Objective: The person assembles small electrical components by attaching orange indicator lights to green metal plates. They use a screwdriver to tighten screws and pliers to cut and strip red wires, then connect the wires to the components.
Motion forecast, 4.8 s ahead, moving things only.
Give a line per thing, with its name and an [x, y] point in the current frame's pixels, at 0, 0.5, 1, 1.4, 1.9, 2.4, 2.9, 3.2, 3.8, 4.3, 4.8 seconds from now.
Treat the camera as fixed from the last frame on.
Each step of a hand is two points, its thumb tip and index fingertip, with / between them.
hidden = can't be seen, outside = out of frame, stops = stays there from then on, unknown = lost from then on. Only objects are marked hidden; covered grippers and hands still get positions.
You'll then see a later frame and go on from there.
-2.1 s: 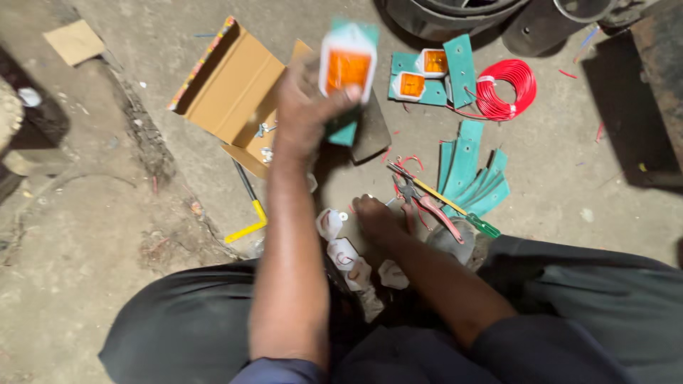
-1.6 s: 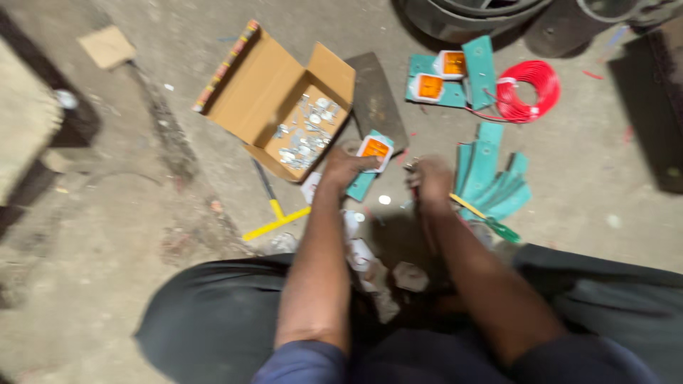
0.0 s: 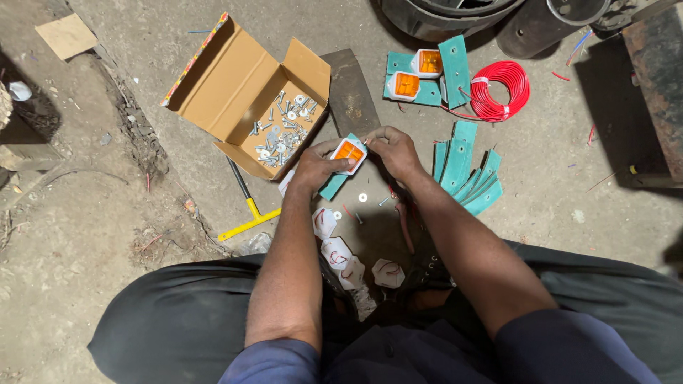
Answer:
orange indicator light on green plate: [345, 161] [345, 160] [346, 159] [347, 156] [344, 152] [342, 150] [343, 146] [341, 139] [348, 147] stops
pink-handled pliers: [401, 215] [401, 215] [401, 215] [401, 215] [401, 215] [414, 216] [418, 259] [385, 233] [386, 190] [375, 172] [372, 181]
left hand: [354, 164]/[348, 143] [357, 161]/[352, 142] [359, 157]/[353, 141] [357, 155]/[347, 139] [356, 149]/[346, 137] [353, 148]/[343, 136] [356, 143]/[349, 132] [354, 143]/[349, 130] [362, 142]/[353, 137] stops
right hand: [366, 138]/[365, 137] [358, 139]/[357, 136] [354, 136]/[354, 131] [387, 168]/[395, 166] [402, 200]/[410, 198] [416, 197]/[424, 190] [408, 216]/[391, 187] [361, 186]/[347, 165] [397, 145]/[400, 144] [391, 139]/[398, 136] [391, 149]/[404, 150]

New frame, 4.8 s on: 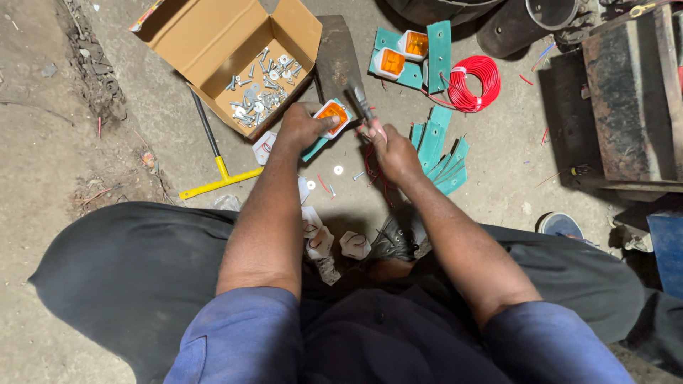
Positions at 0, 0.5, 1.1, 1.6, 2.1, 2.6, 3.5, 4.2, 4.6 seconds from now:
orange indicator light on green plate: [330, 123] [331, 125] [334, 126] [331, 125] [330, 124] [330, 124] [331, 120] [327, 121] [312, 113]
pink-handled pliers: [369, 116] [340, 80] [337, 73] [365, 120] [372, 114] [386, 92] [371, 115] [380, 104] [343, 183]
left hand: [342, 118]/[334, 114] [344, 122]/[337, 119] [344, 124]/[336, 122] [342, 123]/[336, 119] [340, 120]/[333, 116] [341, 120]/[335, 118] [342, 115]/[336, 112] [339, 115]/[334, 108] [324, 103]/[316, 88]
right hand: [367, 129]/[379, 133] [339, 110]/[340, 97] [341, 106]/[345, 96] [374, 134]/[383, 137] [378, 125]/[386, 126] [392, 115]/[389, 110] [377, 118]/[385, 122] [377, 120]/[377, 131] [337, 191]/[352, 186]

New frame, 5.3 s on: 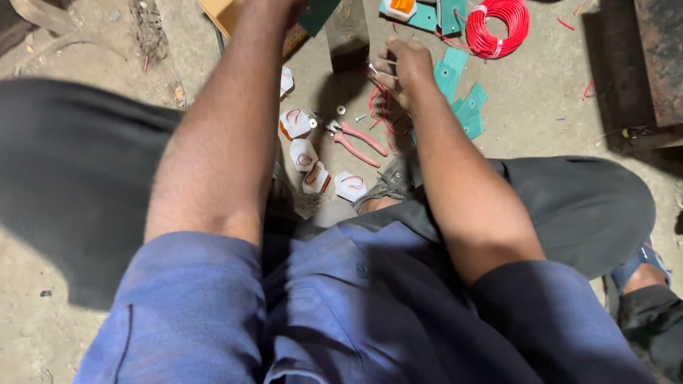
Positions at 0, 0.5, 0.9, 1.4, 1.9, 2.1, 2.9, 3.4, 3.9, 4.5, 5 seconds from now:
orange indicator light on green plate: [353, 45] [373, 26] [381, 102] [399, 151] [387, 163] [365, 178] [341, 131] [340, 127] [340, 124] [352, 118] [354, 93]
right hand: [387, 32]/[384, 33] outside [366, 80]/[375, 75] [391, 139]/[396, 130] [389, 142]/[381, 144] [355, 154]/[350, 152] [344, 106]/[348, 110] [341, 101]/[345, 106] [351, 107]/[337, 106] [384, 100]/[356, 113] [353, 125]/[348, 122]

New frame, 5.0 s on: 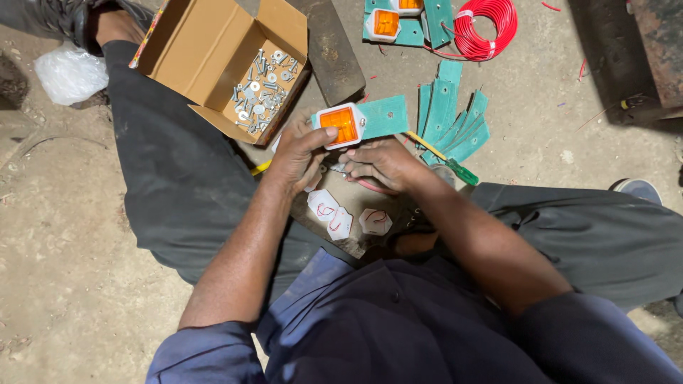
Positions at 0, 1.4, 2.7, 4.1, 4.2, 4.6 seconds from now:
orange indicator light on green plate: [352, 123] [334, 103] [337, 101] [337, 95] stops
pink-handled pliers: [361, 179] [361, 179] [368, 176] [373, 82] [376, 83] [354, 99]
left hand: [332, 131]/[329, 110] [333, 104]/[321, 98] [332, 100]/[322, 97] [333, 95]/[328, 93] stops
right hand: [354, 148]/[347, 144] [341, 97]/[338, 88] [375, 193]/[375, 187] [388, 89]/[381, 97] [387, 94]/[379, 100] [370, 106]/[381, 112]

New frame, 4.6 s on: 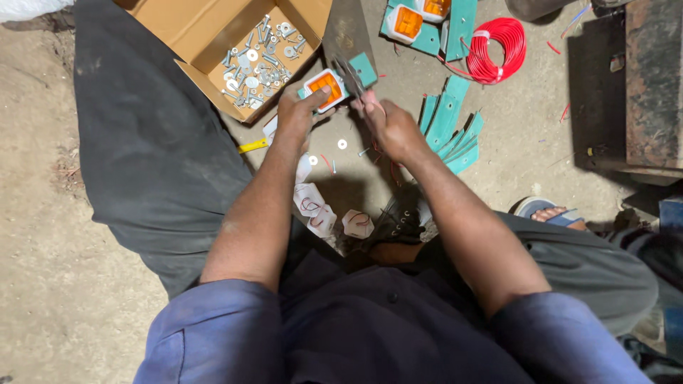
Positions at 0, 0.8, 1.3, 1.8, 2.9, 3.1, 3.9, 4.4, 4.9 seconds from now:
orange indicator light on green plate: [333, 85] [334, 84] [324, 67] [415, 100] [469, 103] [454, 98] [421, 84] [431, 77] [417, 74]
pink-handled pliers: [361, 94] [362, 96] [346, 172] [380, 193] stops
screwdriver with green handle and yellow shaft: [416, 155] [416, 155] [416, 155] hidden [350, 123] [316, 189] [367, 179] [366, 182] [361, 203]
left hand: [330, 87]/[328, 82] [329, 87]/[322, 81] [313, 76]/[306, 65] [392, 110]/[388, 89] [321, 47]/[330, 67] [291, 111]/[301, 134] [319, 225]/[302, 204] [321, 229]/[313, 216] [310, 230]/[318, 229]
right hand: [368, 104]/[375, 112] [367, 106]/[372, 107] [344, 174]/[357, 166] [408, 103]/[410, 92] [442, 114]/[473, 72] [429, 103]/[461, 73] [393, 98]/[426, 74] [398, 85]/[438, 63] [385, 84]/[424, 59]

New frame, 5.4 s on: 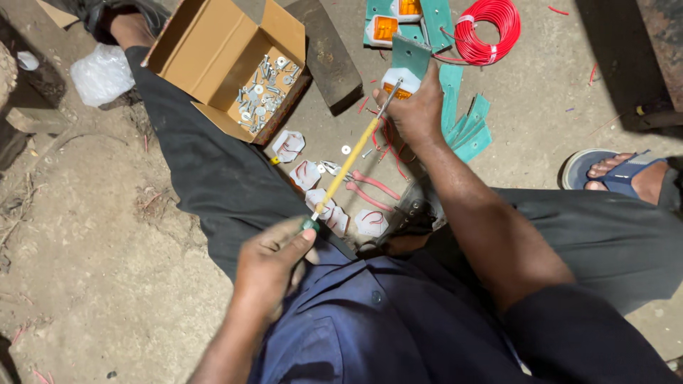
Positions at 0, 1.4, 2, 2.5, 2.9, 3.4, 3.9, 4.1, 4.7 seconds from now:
orange indicator light on green plate: [404, 74] [410, 71] [411, 73] [396, 77] [414, 65] [415, 69] [366, 106] [340, 119] [335, 127]
screwdriver with green handle and yellow shaft: [336, 183] [329, 162] [346, 182] [328, 189] [335, 177] [345, 179] [311, 187] [294, 191] [281, 189]
left hand: [300, 226]/[303, 214] [292, 216]/[290, 192] [325, 215]/[320, 205] [296, 222]/[302, 219] [298, 214]/[296, 202] [311, 208]/[304, 198] [269, 216]/[284, 217] [262, 224]/[277, 219] [247, 216]/[262, 214]
right hand: [376, 91]/[409, 60] [383, 87]/[419, 57] [384, 87]/[419, 54] [373, 95]/[409, 58] [387, 86]/[423, 56] [389, 87]/[425, 52] [355, 127]/[372, 98] [330, 136]/[348, 106] [325, 146]/[345, 116]

